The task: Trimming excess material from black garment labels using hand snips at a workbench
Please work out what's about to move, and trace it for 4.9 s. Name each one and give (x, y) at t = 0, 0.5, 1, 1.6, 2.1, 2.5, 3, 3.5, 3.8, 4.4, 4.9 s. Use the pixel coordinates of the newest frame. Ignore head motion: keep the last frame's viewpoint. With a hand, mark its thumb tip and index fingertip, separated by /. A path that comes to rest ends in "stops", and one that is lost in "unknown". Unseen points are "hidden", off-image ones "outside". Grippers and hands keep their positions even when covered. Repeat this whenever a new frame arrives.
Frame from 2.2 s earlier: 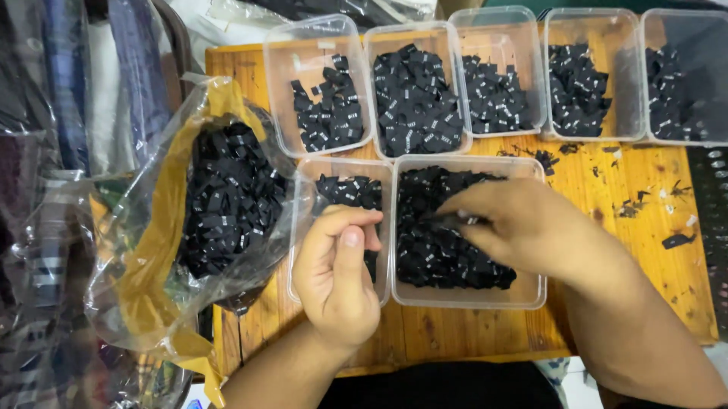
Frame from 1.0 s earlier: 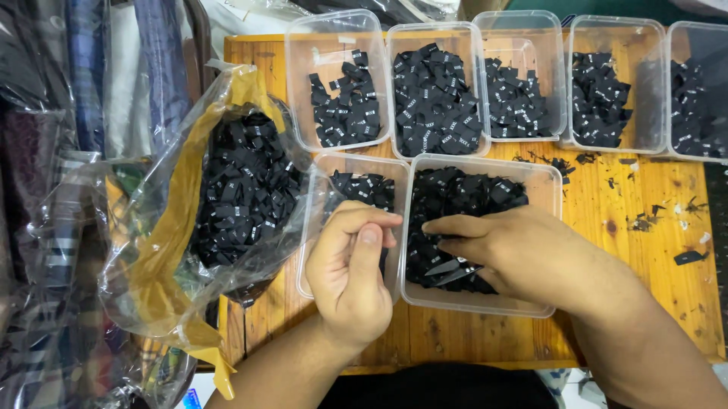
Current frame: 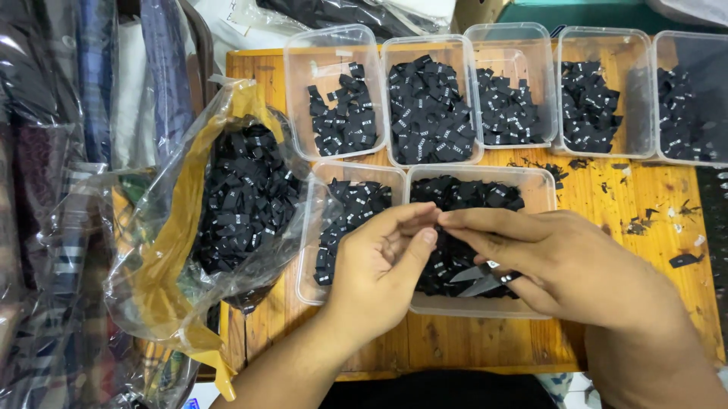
metal thread snips: (491, 274) (529, 246) (495, 241) (470, 242) (471, 244) (472, 246) stops
small black garment label: (439, 218) (429, 231) (421, 227) (425, 230) (425, 232) (430, 234) (431, 235) stops
left hand: (432, 236)/(435, 207) (434, 243)/(422, 215) (419, 233)/(405, 204) (419, 239)/(399, 206) (422, 241)/(397, 213) (426, 244)/(396, 217) (428, 245)/(400, 219) (426, 244)/(404, 219) (425, 243)/(403, 216) (425, 243)/(402, 219) (427, 248)/(407, 221)
right hand: (514, 266)/(448, 230) (501, 272)/(493, 217) (493, 252)/(477, 227) (466, 255)/(453, 229) (464, 254)/(456, 230) stops

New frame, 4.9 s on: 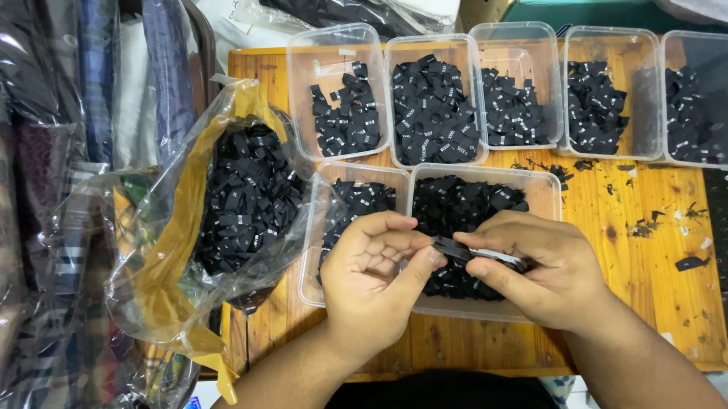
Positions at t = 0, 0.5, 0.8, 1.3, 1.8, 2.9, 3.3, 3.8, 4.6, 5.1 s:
metal thread snips: (480, 253) (480, 254) (479, 253) (485, 251) (509, 219) (513, 270) (509, 261) (482, 259) (480, 263) (478, 263)
small black garment label: (439, 243) (439, 243) (439, 244) (443, 245) (436, 236) (474, 287) (441, 247) stops
left hand: (432, 252)/(412, 225) (435, 251)/(412, 223) (434, 251)/(410, 223) (436, 251)/(416, 224) (417, 239)/(436, 228) (470, 279)/(482, 275) (436, 256)/(429, 232) (433, 261)/(424, 252) (432, 256)/(415, 230) (430, 259)/(414, 230)
right hand: (470, 263)/(463, 239) (469, 264)/(461, 239) (468, 264)/(461, 239) (474, 259)/(466, 237) (518, 235)/(506, 194) (474, 292)/(480, 290) (507, 270)/(495, 248) (477, 277)/(471, 246) (470, 279)/(468, 253) (470, 281)/(466, 256)

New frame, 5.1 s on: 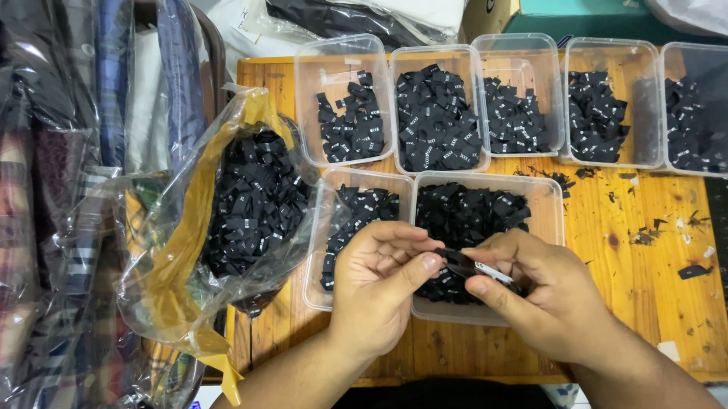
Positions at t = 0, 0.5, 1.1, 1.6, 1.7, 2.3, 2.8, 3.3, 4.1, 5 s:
left hand: (435, 263)/(419, 235) (442, 265)/(429, 240) (441, 266)/(428, 244) (439, 264)/(426, 244) (438, 264)/(425, 244) (438, 264)/(425, 247) (439, 266)/(425, 249) (439, 265)/(427, 248) (442, 266)/(439, 252) (434, 258)/(433, 253)

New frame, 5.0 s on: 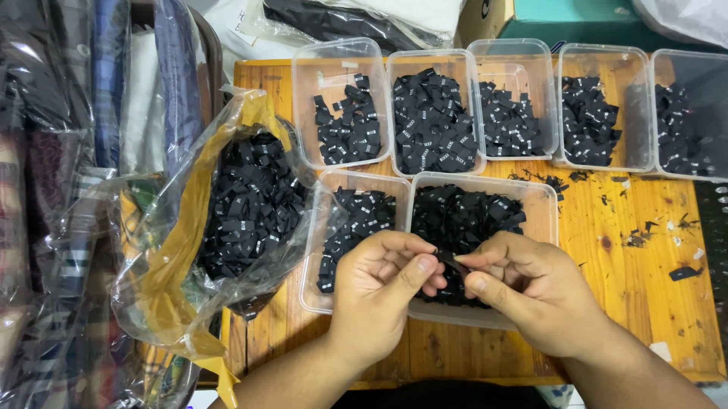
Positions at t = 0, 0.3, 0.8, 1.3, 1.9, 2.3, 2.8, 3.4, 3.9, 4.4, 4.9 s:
left hand: (430, 259)/(430, 254) (435, 263)/(432, 254) (440, 266)/(436, 255) (440, 266)/(435, 254) (431, 262)/(429, 250) (432, 262)/(433, 254) (426, 262)/(415, 240) stops

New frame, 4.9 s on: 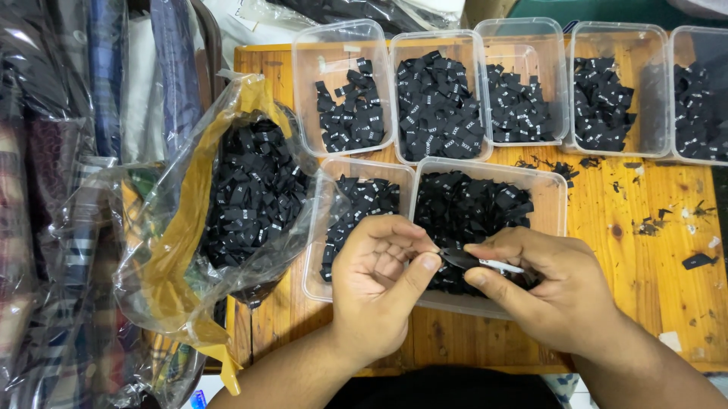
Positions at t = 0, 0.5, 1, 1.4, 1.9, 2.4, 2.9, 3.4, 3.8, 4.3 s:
left hand: (432, 258)/(417, 233) (433, 258)/(420, 234) (432, 258)/(419, 234) (433, 255)/(419, 234) (430, 253)/(413, 235) (419, 249)/(400, 227) (422, 252)/(400, 230) (431, 256)/(403, 235) stops

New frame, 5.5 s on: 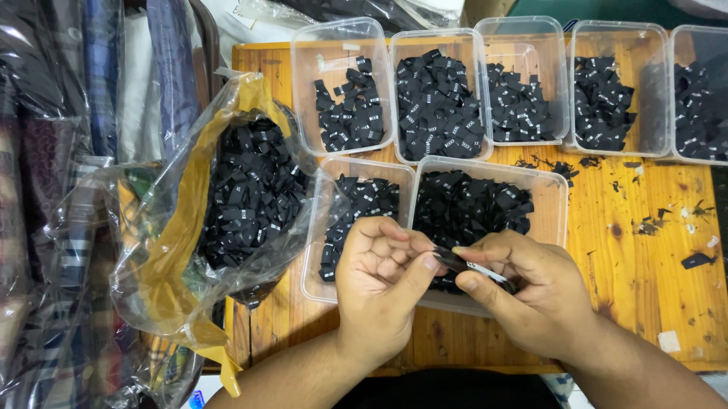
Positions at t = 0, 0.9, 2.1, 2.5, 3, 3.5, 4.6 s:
metal thread snips: (472, 267) (473, 268) (475, 270) (475, 270) (476, 270) (477, 272) (519, 250)
small black garment label: (438, 252) (439, 252) (441, 255) (442, 256) (442, 256) (443, 261) (464, 254)
left hand: (431, 258)/(404, 240) (431, 258)/(403, 243) (433, 260)/(405, 245) (434, 262)/(408, 244) (435, 262)/(408, 244) (442, 268)/(411, 246) (454, 264)/(443, 250)
right hand: (462, 280)/(462, 257) (463, 278)/(463, 259) (462, 281)/(465, 259) (463, 283)/(465, 261) (462, 283)/(466, 259) (463, 287)/(466, 262) (480, 261)/(478, 256)

